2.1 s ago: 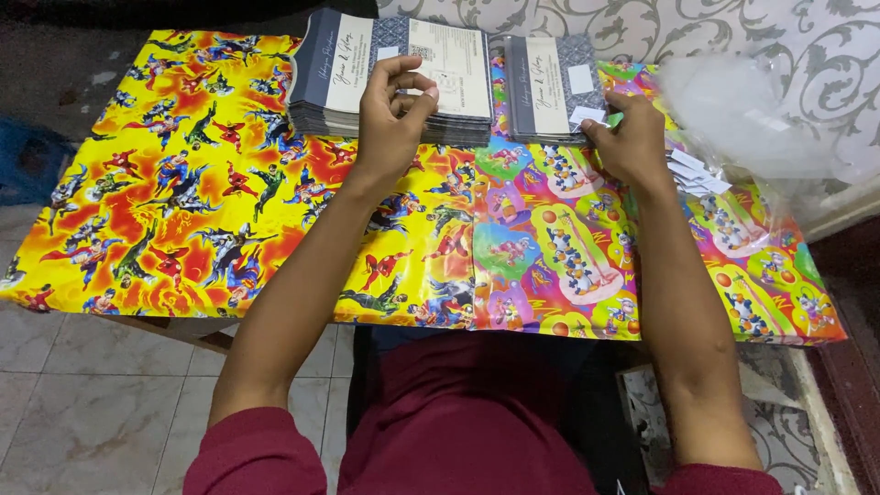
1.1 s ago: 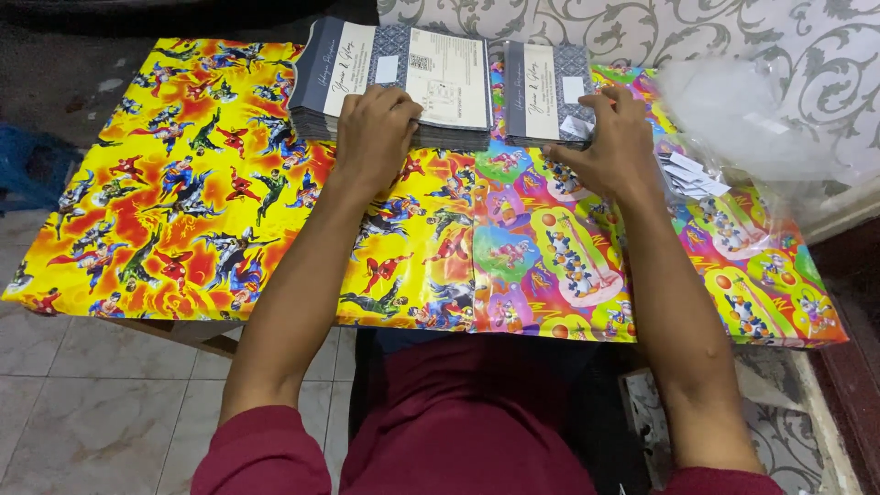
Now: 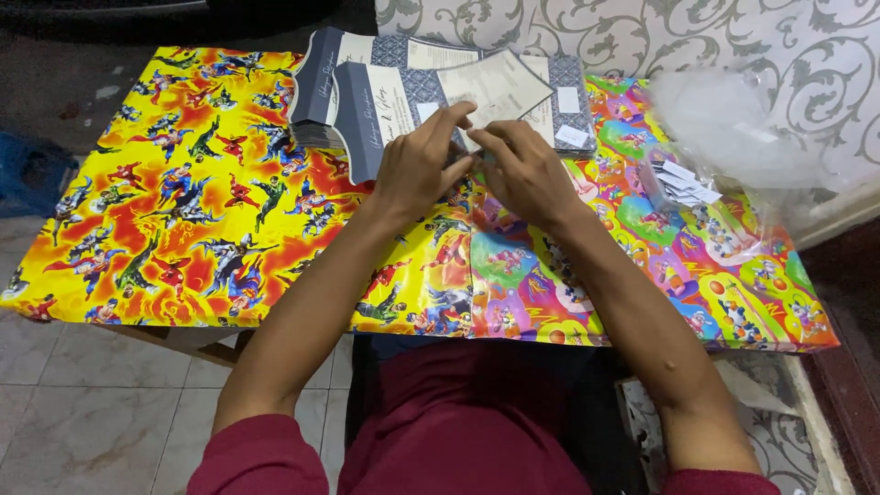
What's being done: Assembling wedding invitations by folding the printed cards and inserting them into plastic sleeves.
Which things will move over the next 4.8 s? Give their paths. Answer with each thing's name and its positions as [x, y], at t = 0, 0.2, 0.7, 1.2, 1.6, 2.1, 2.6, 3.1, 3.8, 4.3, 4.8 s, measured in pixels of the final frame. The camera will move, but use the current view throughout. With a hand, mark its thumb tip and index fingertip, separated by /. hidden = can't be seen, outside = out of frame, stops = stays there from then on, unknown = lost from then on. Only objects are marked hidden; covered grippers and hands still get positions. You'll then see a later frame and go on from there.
navy and cream invitation card: [440, 113] [467, 107] [491, 103] [513, 103] [614, 45] [526, 82] [509, 100] [497, 123] [476, 174] [475, 174] [475, 167]
left hand: [466, 155]/[474, 103] [473, 159]/[471, 112] [468, 158]/[466, 155] [462, 144]/[466, 106] [456, 121]/[415, 60] [419, 87]/[417, 73] [434, 114]/[425, 77] [425, 135]/[426, 116] [401, 177]/[399, 173] stops
right hand: [479, 156]/[472, 132] [502, 148]/[494, 133] [517, 138]/[522, 128] [552, 99]/[555, 101] [691, 63]/[676, 78] [595, 87]/[594, 93] [583, 96]/[585, 96] [560, 133]/[565, 123] [551, 191]/[537, 175] [553, 204]/[535, 175] [556, 192]/[535, 173]

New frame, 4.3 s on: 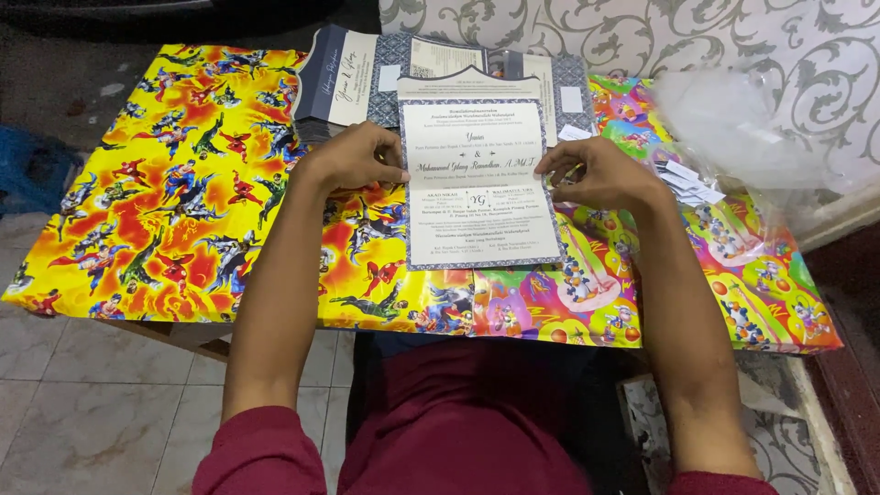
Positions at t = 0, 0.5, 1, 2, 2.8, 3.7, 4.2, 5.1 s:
navy and cream invitation card: [477, 172] [477, 165] [480, 138] [479, 138] [483, 180] [483, 189] stops
left hand: [402, 179]/[403, 173] [404, 180]/[403, 175] [405, 178]/[406, 173] [413, 154]/[418, 122] [412, 184]/[418, 141] [412, 194]/[414, 155] stops
right hand: [555, 202]/[537, 173] [558, 190]/[537, 171] [545, 177]/[536, 158] [542, 183]/[549, 168] [543, 177]/[545, 134] [567, 222]/[571, 207] [564, 229]/[569, 215] [509, 230]/[519, 221]

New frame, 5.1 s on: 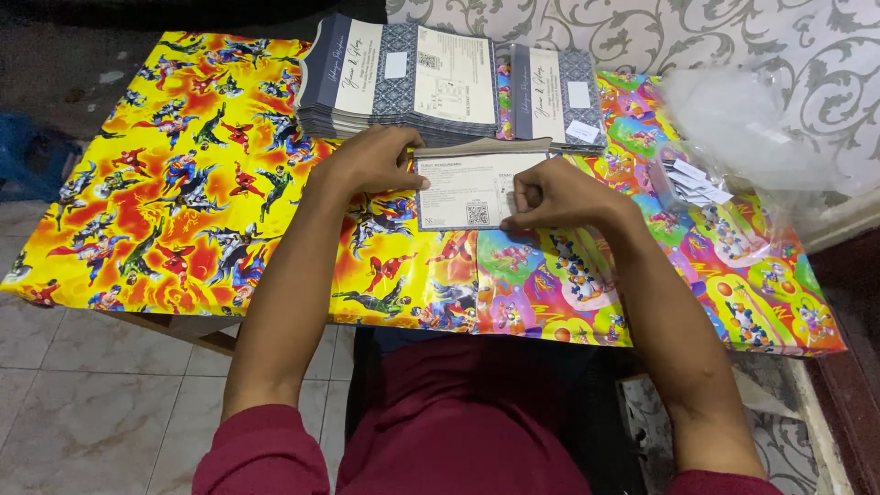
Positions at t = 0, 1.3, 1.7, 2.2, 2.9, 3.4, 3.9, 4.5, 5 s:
right hand: [514, 227]/[524, 218] [418, 223]/[457, 220] [425, 225]/[462, 224] [434, 224]/[464, 222] [456, 228]/[479, 221] [534, 223]/[548, 204] [571, 221]/[590, 203] [564, 225]/[581, 206] [532, 225]/[545, 213]

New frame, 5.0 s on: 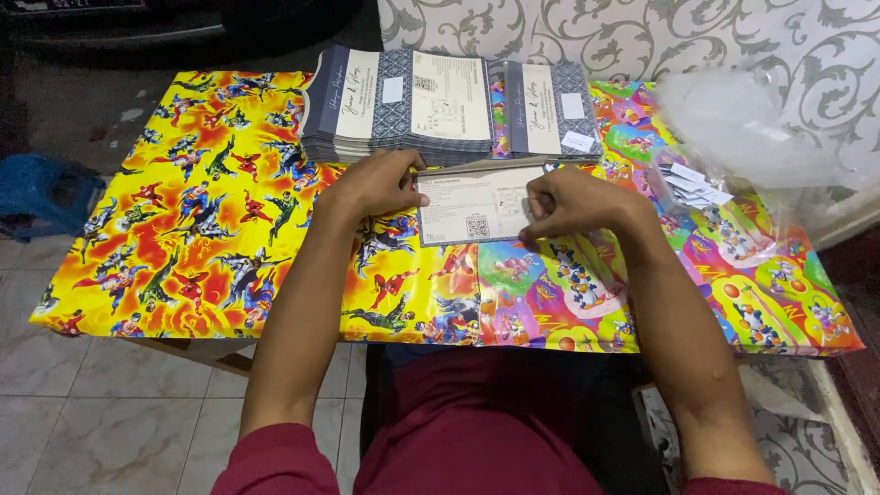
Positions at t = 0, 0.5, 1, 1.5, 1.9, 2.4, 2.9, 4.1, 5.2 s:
right hand: [531, 237]/[543, 224] [470, 238]/[496, 226] [421, 243]/[459, 234] [417, 241]/[457, 231] [419, 242]/[457, 233] [440, 240]/[473, 235] [506, 238]/[522, 238] [571, 232]/[576, 215] [472, 239]/[492, 233]

